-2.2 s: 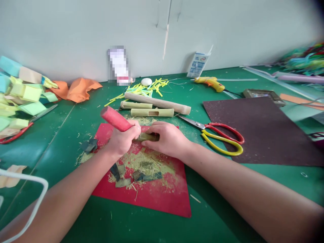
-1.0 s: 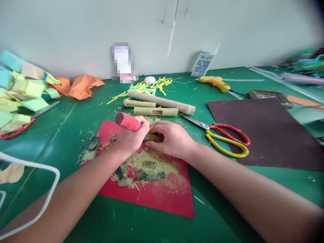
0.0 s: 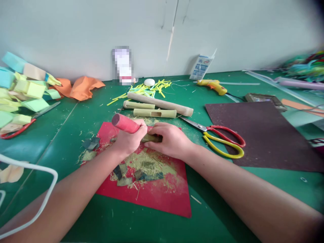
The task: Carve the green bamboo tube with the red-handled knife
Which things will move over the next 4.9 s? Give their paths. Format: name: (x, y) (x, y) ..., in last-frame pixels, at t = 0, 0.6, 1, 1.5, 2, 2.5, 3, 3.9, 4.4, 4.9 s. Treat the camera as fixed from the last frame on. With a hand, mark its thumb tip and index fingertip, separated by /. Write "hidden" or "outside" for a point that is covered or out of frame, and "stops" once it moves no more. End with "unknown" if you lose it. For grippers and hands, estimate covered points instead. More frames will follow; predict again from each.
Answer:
right hand: (147, 144)/(151, 141) (148, 144)/(146, 136) (147, 143)/(149, 137) stops

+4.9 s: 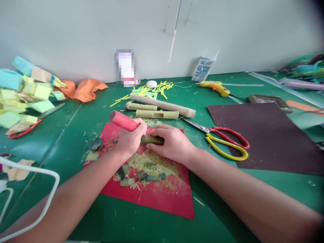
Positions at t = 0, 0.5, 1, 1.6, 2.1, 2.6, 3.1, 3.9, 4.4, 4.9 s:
red-handled knife: (128, 124) (135, 126) (133, 124) (132, 123) (135, 124) (131, 125) (133, 128) (133, 129) (133, 128) (131, 127)

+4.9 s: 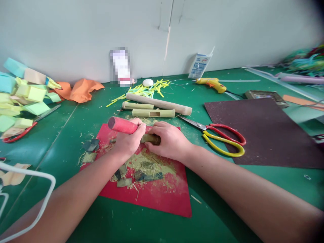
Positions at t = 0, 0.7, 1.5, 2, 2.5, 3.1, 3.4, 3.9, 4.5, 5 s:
red-handled knife: (127, 127) (126, 128) (112, 141) (108, 154) (124, 127) (126, 126) (126, 126) (136, 134) (131, 129) (125, 127)
left hand: (143, 126)/(140, 135) (142, 129)/(139, 137) (137, 126)/(138, 136) (134, 131)/(134, 141) (143, 125)/(141, 135) (143, 126)/(141, 134) (143, 125)/(141, 133) (148, 128)/(143, 136) (145, 127)/(141, 136) (142, 126)/(140, 134)
right hand: (149, 143)/(151, 141) (149, 143)/(151, 141) (150, 141)/(152, 138) (150, 140)/(147, 132) (149, 144)/(148, 138) (149, 144)/(148, 138) (149, 144)/(148, 138) (149, 142)/(150, 140) (148, 146)/(149, 141) (148, 145)/(148, 137)

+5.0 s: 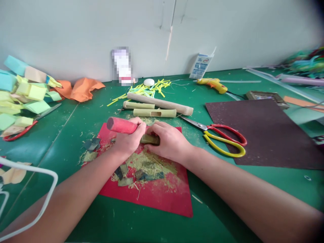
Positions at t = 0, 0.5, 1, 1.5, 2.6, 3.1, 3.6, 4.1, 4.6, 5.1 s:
red-handled knife: (127, 126) (129, 126) (134, 129) (125, 126) (130, 125) (125, 123) (129, 127) (130, 130) (130, 130) (122, 123)

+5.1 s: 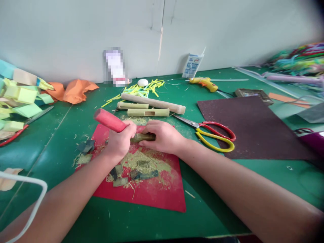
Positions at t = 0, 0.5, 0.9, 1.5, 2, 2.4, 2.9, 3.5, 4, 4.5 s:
red-handled knife: (115, 124) (121, 125) (120, 127) (123, 124) (112, 129) (144, 141) (166, 120) (165, 124) (164, 125) (165, 123)
green bamboo tube: (142, 137) (144, 137) (145, 136) (147, 136) (141, 138) (132, 147) (142, 138) stops
left hand: (135, 127)/(130, 136) (137, 126)/(135, 133) (137, 130)/(132, 139) (139, 130)/(134, 138) (132, 121)/(131, 118) (137, 135)/(139, 116) (136, 141)/(134, 135) (137, 141)/(139, 134) (137, 140)/(142, 131) (140, 140)/(144, 132)
right hand: (141, 143)/(144, 139) (142, 143)/(143, 136) (143, 144)/(146, 138) (144, 143)/(145, 137) (140, 141)/(144, 124) (133, 146)/(132, 133) (148, 116)/(149, 121) (144, 123)/(147, 128) (143, 127)/(145, 130) (143, 125)/(148, 128)

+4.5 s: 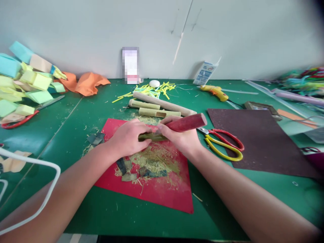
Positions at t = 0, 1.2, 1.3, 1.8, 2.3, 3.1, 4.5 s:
green bamboo tube: (153, 137) (159, 143) stops
left hand: (150, 139)/(155, 131) (147, 131)/(157, 133) (147, 131)/(158, 132) (149, 131)/(157, 130) stops
right hand: (157, 125)/(161, 128) (154, 130)/(155, 130) stops

